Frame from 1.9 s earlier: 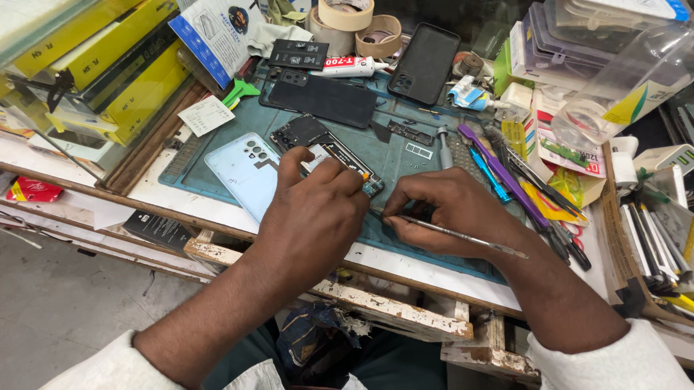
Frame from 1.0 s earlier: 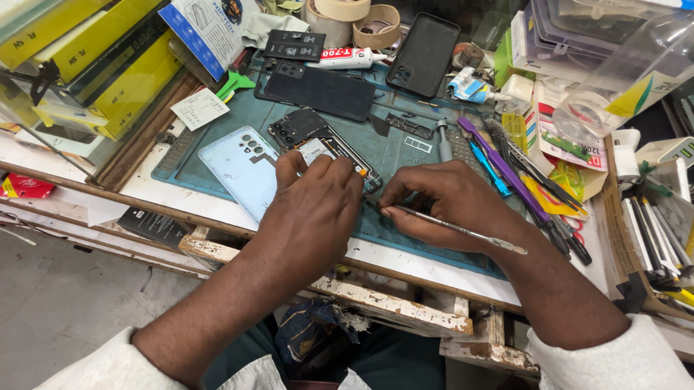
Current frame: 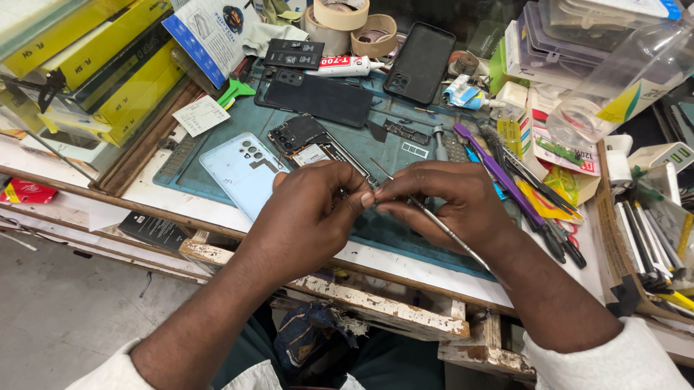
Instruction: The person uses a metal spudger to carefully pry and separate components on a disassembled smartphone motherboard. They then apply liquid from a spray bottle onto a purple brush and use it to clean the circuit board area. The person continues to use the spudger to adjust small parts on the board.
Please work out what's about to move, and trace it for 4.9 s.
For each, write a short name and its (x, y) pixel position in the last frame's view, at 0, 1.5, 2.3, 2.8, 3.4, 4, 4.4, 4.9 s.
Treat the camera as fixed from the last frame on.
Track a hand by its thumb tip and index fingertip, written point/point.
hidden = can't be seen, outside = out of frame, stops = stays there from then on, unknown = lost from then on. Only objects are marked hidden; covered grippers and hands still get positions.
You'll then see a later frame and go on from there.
metal spudger: (432, 217) (442, 225) (439, 234) (437, 220) (431, 235) (417, 261) (430, 262) (420, 247)
left hand: (363, 201)/(360, 203) (366, 208)/(359, 205) (110, 340)/(104, 338) (93, 296)/(74, 302) (274, 185)/(261, 130) (303, 177)/(290, 126) (301, 176)/(286, 132) (298, 214)/(302, 151)
right hand: (384, 214)/(381, 195) (387, 210)/(381, 196) (385, 215)/(385, 202) (379, 230)/(374, 217) (381, 232)/(374, 219) (373, 236)/(376, 229) (387, 241)/(378, 229) (379, 231)/(373, 219)

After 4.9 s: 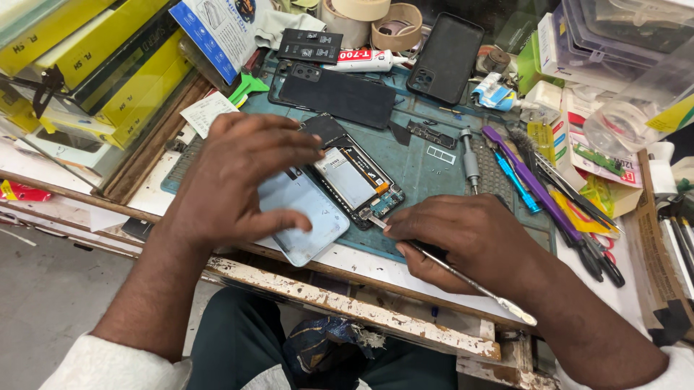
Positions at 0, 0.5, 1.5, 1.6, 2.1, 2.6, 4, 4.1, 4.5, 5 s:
left hand: (314, 229)/(318, 156) (309, 301)/(327, 194) (311, 301)/(331, 194) (312, 298)/(331, 193) stops

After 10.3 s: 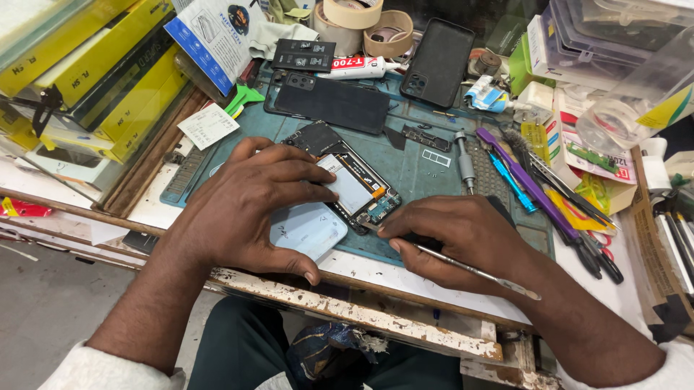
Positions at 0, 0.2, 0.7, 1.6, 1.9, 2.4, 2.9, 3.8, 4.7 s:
metal spudger: (448, 260) (449, 260) (452, 261) (460, 260) (463, 256) (457, 254) (459, 253) (526, 185) (538, 151)
right hand: (396, 249)/(387, 234) (398, 249)/(388, 236) (402, 248)/(392, 234) (406, 248)/(401, 234) (409, 242)/(401, 228) (407, 239)/(398, 224) (406, 239)/(400, 224) (472, 158)/(465, 141) (468, 175)/(466, 163)

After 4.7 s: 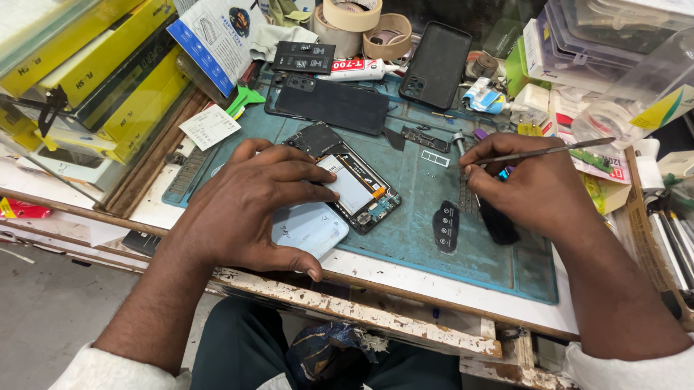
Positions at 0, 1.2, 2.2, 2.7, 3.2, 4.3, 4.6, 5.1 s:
metal spudger: (536, 153) (529, 122) (505, 165) (493, 194) (492, 195) (494, 193) (493, 196) (489, 198)
right hand: (467, 176)/(465, 164) (471, 150)/(468, 156) (436, 191)/(433, 187) (424, 197)/(421, 188) (427, 197)/(419, 192) (428, 196)/(426, 195) (426, 202)/(424, 200) (426, 204)/(423, 200)

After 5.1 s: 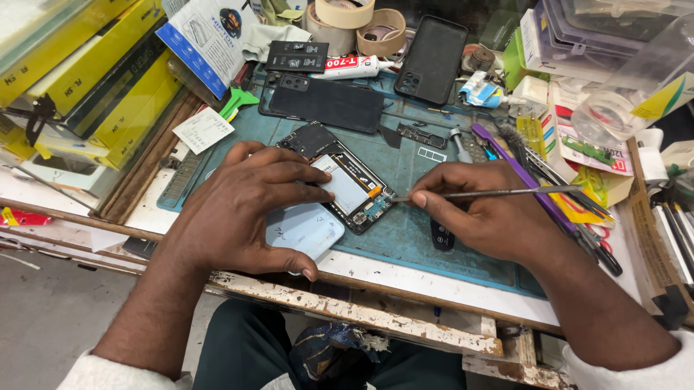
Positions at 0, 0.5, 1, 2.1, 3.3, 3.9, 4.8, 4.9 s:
metal spudger: (486, 194) (489, 198) (484, 197) (482, 174) (477, 184) (477, 182) (483, 180) (478, 184)

